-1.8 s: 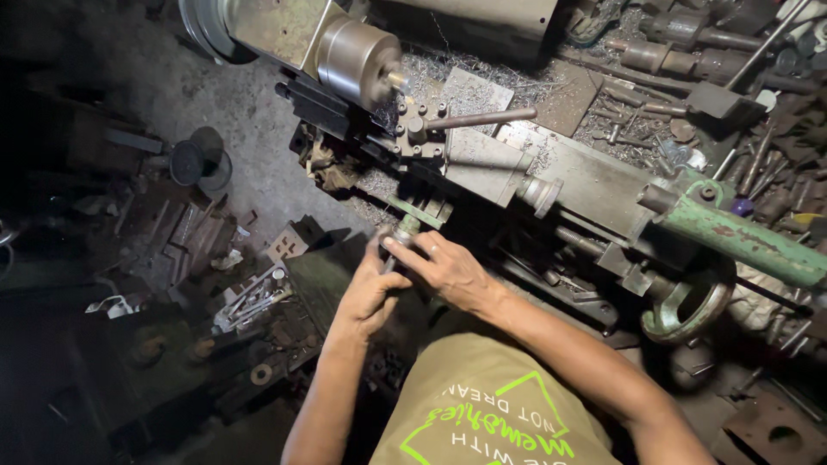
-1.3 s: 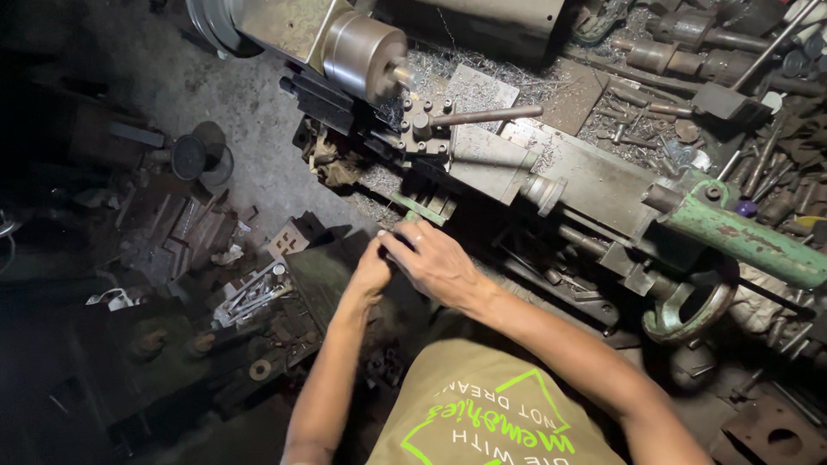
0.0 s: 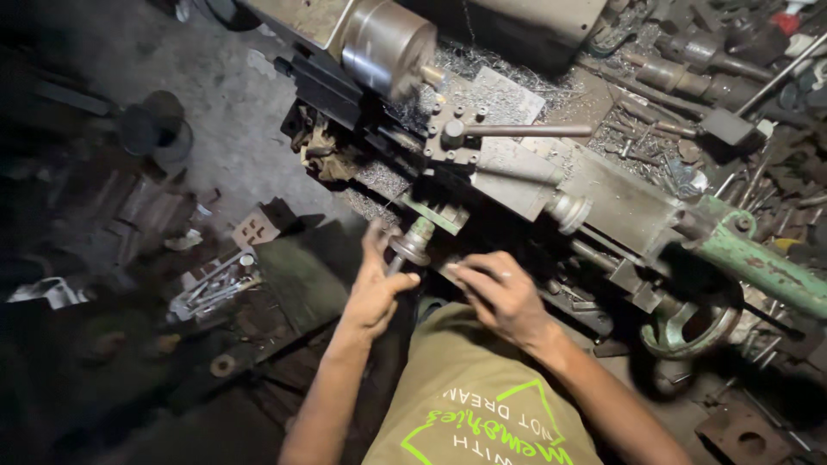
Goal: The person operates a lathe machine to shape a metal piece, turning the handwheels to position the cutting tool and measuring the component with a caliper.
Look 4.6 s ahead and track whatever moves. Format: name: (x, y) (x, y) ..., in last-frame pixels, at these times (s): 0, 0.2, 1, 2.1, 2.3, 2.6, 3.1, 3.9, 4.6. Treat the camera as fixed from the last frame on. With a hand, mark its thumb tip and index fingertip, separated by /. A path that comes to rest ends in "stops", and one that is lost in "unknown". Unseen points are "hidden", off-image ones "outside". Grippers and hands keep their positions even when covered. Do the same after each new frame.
small steel handwheel with crank handle: (408, 251) (414, 259) (451, 269) (463, 253) (455, 254) (451, 254) (446, 251) (434, 245) (415, 242)
left hand: (416, 281)/(386, 223) (425, 277)/(396, 230) (440, 283)/(445, 274) (454, 284)/(455, 282) (450, 278)/(459, 273) (448, 276)/(459, 272) (445, 274)/(458, 276) (443, 273)/(456, 274) (422, 293)/(438, 305)
right hand: (459, 290)/(451, 273) (502, 295)/(499, 281) (431, 285)/(428, 272) (448, 318)/(451, 305) (433, 319)/(430, 306) (437, 319)/(434, 306) (436, 318)/(434, 303) (469, 335)/(473, 323) (536, 346)/(542, 337)

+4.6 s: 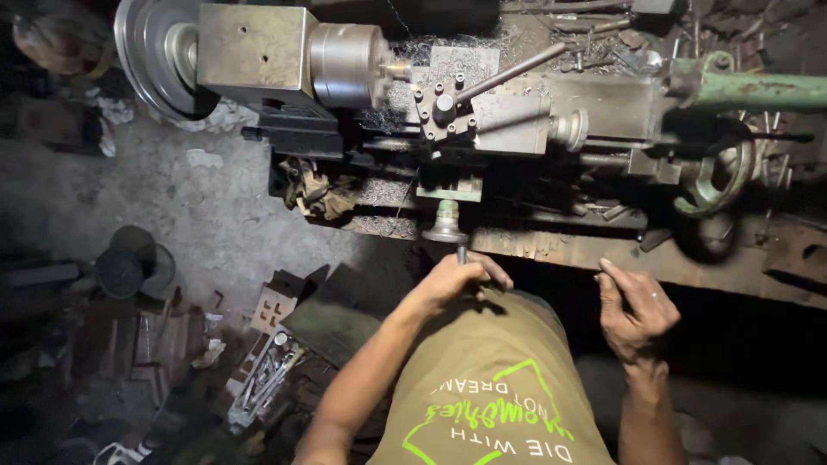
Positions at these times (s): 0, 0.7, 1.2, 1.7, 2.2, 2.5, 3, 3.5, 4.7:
small steel handwheel with crank handle: (446, 235) (451, 218) (464, 238) (480, 218) (475, 222) (474, 217) (481, 215) (476, 219) (494, 201)
large green spoked handwheel: (717, 173) (717, 173) (717, 173) (717, 173) (717, 173) (717, 173) (717, 173) (717, 173) (737, 173)
left hand: (474, 278)/(492, 283) (482, 232)/(480, 250) (477, 260)/(424, 233) (474, 245)/(417, 204) (495, 234)/(431, 212) (493, 232)/(431, 208) (476, 222)/(410, 196) (497, 225)/(444, 194) (470, 223)/(479, 177)
right hand: (605, 271)/(608, 260) (824, 217)/(821, 202) outside outside outside outside outside (809, 167)/(823, 135) (708, 221)/(779, 146)

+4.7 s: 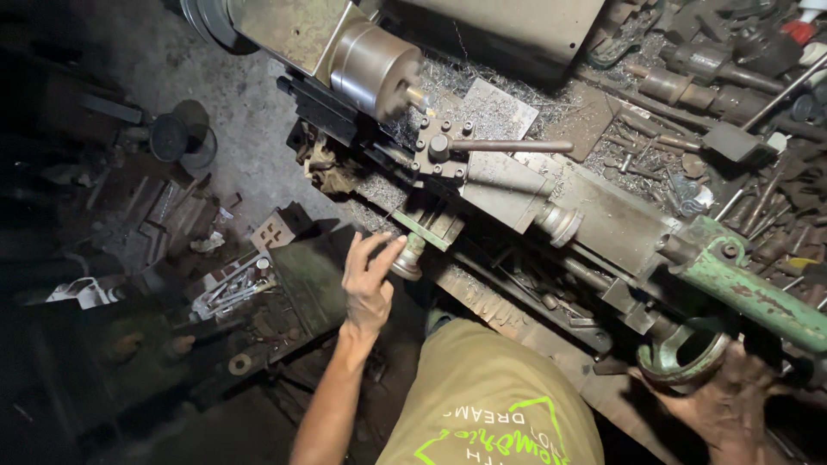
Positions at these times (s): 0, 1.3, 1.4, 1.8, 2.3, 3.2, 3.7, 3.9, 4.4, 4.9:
small steel handwheel with crank handle: (404, 265) (401, 263) (401, 263) (403, 266) (399, 261) (394, 262) stops
left hand: (376, 274)/(396, 237) (417, 285)/(388, 234) (412, 284)/(384, 234) (391, 278)/(389, 241) (410, 271)/(416, 262) (379, 274)/(390, 236) (404, 271)/(411, 252) (399, 265)/(411, 264) (394, 298)/(370, 231) (375, 261)/(388, 239)
right hand: (639, 381)/(735, 350) (655, 380)/(727, 352) (658, 380)/(724, 354) (659, 382)/(702, 342) (659, 380)/(707, 341) (476, 307)/(474, 284) (388, 282)/(376, 254) (373, 276)/(372, 249) (407, 292)/(392, 265) (386, 275)/(378, 250)

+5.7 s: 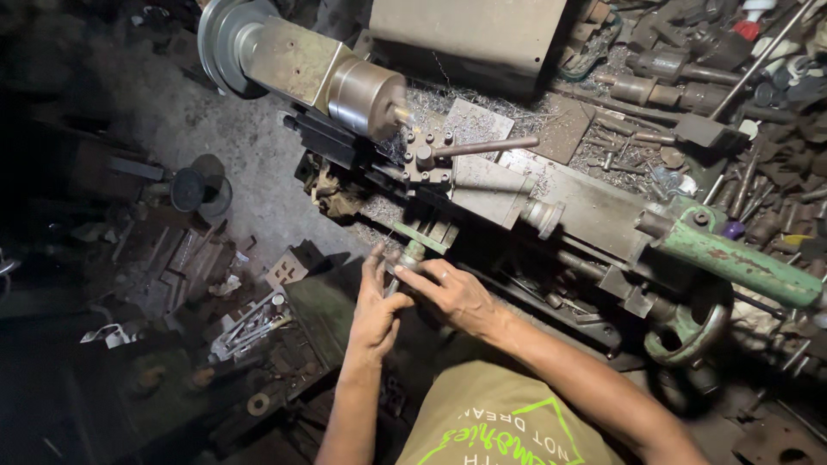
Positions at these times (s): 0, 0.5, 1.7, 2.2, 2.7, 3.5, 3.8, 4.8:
left hand: (407, 305)/(383, 247) (393, 277)/(403, 257) (387, 282)/(396, 260) (424, 309)/(429, 281) (391, 290)/(383, 250) (424, 311)/(430, 288) (407, 305)/(381, 251) (416, 291)/(420, 272)
right hand: (427, 296)/(399, 269) (399, 282)/(389, 260) (400, 289)/(394, 270) (429, 300)/(404, 272) (408, 289)/(389, 261) (426, 300)/(402, 271) (415, 291)/(392, 262) (416, 288)/(393, 261)

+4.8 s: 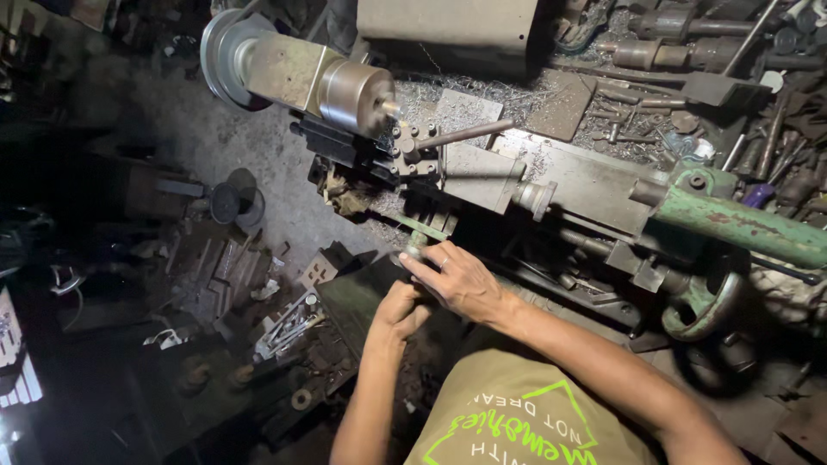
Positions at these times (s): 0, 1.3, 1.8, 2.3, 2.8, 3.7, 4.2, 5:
left hand: (433, 285)/(436, 266) (412, 269)/(420, 262) (432, 291)/(388, 257) (392, 258)/(396, 239) (386, 249)/(392, 264) (422, 285)/(426, 279) (402, 285)/(389, 242) (442, 288)/(403, 250)
right hand: (429, 282)/(404, 256) (425, 276)/(398, 252) (391, 273)/(393, 259) (427, 287)/(411, 260) (421, 278)/(394, 251) (431, 289)/(409, 261) (408, 278)/(383, 258) (523, 218)/(508, 194)

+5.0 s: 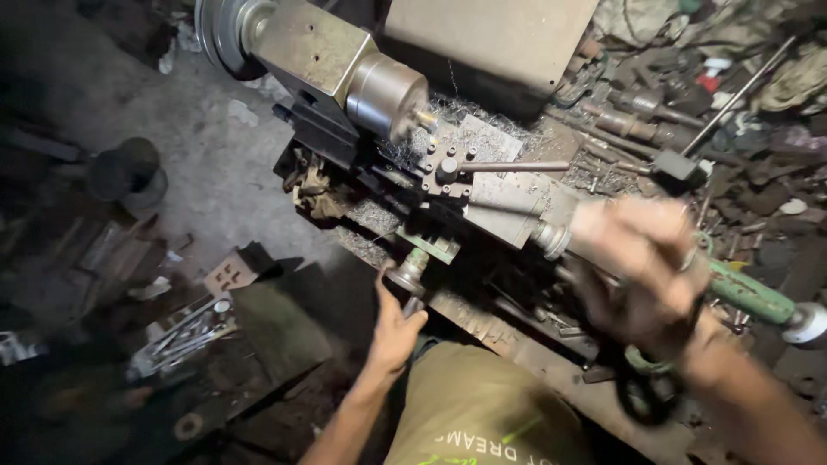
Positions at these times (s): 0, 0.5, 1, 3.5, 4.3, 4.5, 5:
small steel handwheel with crank handle: (406, 280) (391, 299) (431, 299) (448, 295) stops
silver vernier caliper: hidden hidden hidden (816, 316) (648, 122) (610, 120) (558, 120)
left hand: (413, 297)/(377, 255) (392, 315)/(352, 268) (429, 340)/(445, 335) (399, 170)/(427, 85) (405, 159)/(435, 84) (410, 157)/(439, 84) (411, 154)/(443, 77)

